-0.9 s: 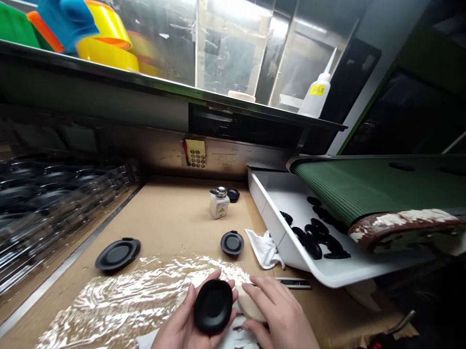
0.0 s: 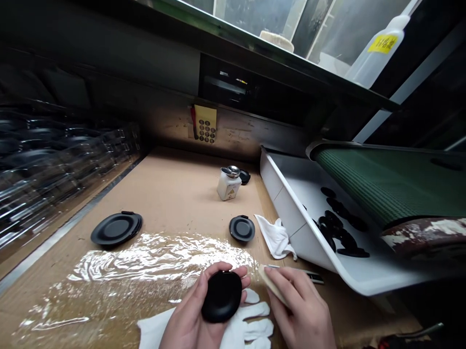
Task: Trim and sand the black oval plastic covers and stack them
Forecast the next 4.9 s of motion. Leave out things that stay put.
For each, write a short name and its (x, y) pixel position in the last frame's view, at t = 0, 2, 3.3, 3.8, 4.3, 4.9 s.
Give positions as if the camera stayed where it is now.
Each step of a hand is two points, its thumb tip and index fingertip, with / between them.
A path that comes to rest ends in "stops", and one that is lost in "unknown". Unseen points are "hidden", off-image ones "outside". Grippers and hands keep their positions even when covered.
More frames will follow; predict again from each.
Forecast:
beige half-round sanding sponge: (274, 284) (268, 281) (267, 283) (272, 285) (240, 318) (245, 317)
right hand: (273, 295)/(263, 275) (315, 217)/(316, 212) (278, 291)/(269, 266) (277, 291)/(266, 266) (241, 318)/(229, 312) (255, 317)/(248, 308)

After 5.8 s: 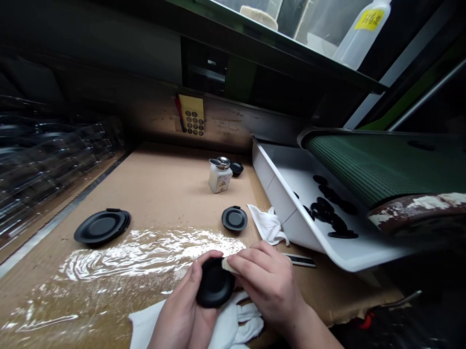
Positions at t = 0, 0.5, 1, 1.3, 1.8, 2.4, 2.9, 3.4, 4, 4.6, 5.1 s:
beige half-round sanding sponge: (231, 266) (246, 286) (240, 292) (244, 295) (218, 307) (211, 271) (244, 284) (222, 307) (247, 283) (228, 301) (276, 266)
left hand: (202, 258)/(220, 252) (203, 258)/(220, 253) (202, 259)/(218, 255) (205, 260)/(219, 255) (203, 258)/(219, 256) (199, 259)/(222, 253) (202, 259)/(221, 256) (201, 259)/(219, 257) (201, 260)/(222, 258) (209, 263)/(230, 264) (198, 258)/(225, 257)
right hand: (244, 269)/(230, 263) (255, 292)/(243, 287) (246, 294)/(236, 287) (256, 306)/(242, 299) (232, 309)/(221, 306) (216, 279)/(204, 275) (257, 296)/(242, 288) (233, 312)/(223, 305) (255, 288)/(242, 285) (230, 296)/(221, 303) (270, 268)/(269, 259)

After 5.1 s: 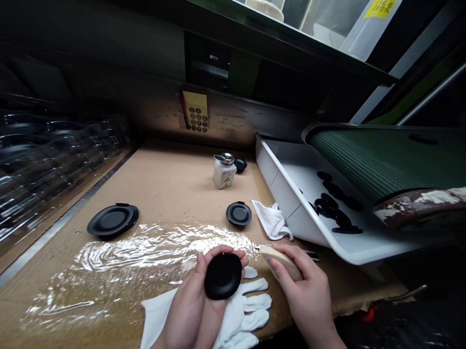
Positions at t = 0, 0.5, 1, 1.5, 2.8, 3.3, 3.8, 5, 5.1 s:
beige half-round sanding sponge: (280, 260) (234, 281) (247, 259) (239, 261) (246, 249) (209, 269) (207, 282) (217, 276) (214, 282)
left hand: (204, 250)/(230, 249) (210, 252)/(230, 248) (209, 251)/(228, 246) (212, 252)/(231, 249) (206, 251)/(226, 240) (197, 252)/(226, 246) stops
right hand: (274, 260)/(273, 252) (245, 289)/(233, 279) (263, 265)/(249, 257) (254, 267)/(239, 256) (238, 251)/(234, 240) (216, 282)/(208, 268) (217, 284)/(205, 273) (224, 291)/(215, 280) (223, 293)/(215, 280)

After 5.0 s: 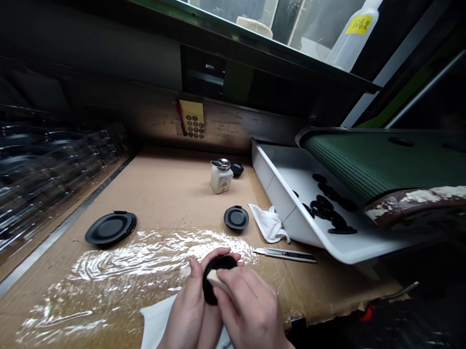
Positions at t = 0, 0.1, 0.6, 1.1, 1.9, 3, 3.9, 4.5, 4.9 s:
beige half-round sanding sponge: (217, 280) (214, 285) (209, 288) (218, 263) (238, 292) (238, 281) (267, 254) (246, 252) (266, 273)
silver utility knife: (285, 255) (285, 255) (285, 255) (285, 255) (285, 255) (285, 255) (285, 255) (285, 255) (273, 254)
left hand: (200, 255)/(226, 250) (200, 255)/(227, 252) (199, 255)/(228, 252) (199, 256)/(224, 248) (204, 258)/(227, 249) (208, 256)/(229, 252) (218, 257)/(228, 248) (215, 255)/(229, 251) (215, 259)/(221, 247)
right hand: (224, 294)/(215, 284) (223, 296)/(214, 284) (220, 290)/(211, 279) (225, 277)/(216, 267) (246, 299)/(241, 288) (251, 293)/(241, 279) (275, 263)/(266, 255) (263, 258)/(250, 252) (275, 260)/(265, 253)

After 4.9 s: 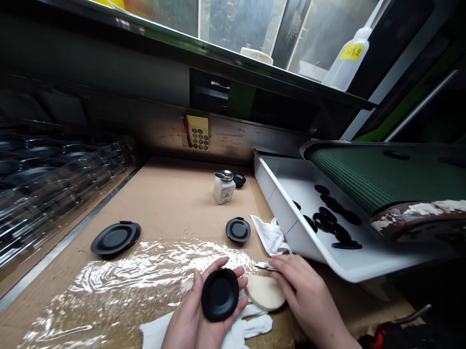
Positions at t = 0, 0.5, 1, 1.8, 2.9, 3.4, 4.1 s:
black oval plastic cover: (220, 295) (235, 311) (243, 322) (244, 324) (245, 320) (229, 306) (214, 288)
silver utility knife: (275, 269) (280, 260) (295, 314) (292, 316) (278, 300) (297, 280) (269, 267)
left hand: (216, 273)/(223, 260) (246, 331)/(235, 273) (257, 345)/(251, 286) (259, 345)/(255, 291) (258, 347)/(253, 298) (208, 290)/(225, 270) (190, 273)/(218, 270)
right hand: (277, 276)/(267, 267) (287, 267)/(279, 259) (316, 311)/(298, 308) (322, 309)/(295, 311) (258, 322)/(266, 323) (283, 282)/(293, 294) (271, 272)/(262, 262)

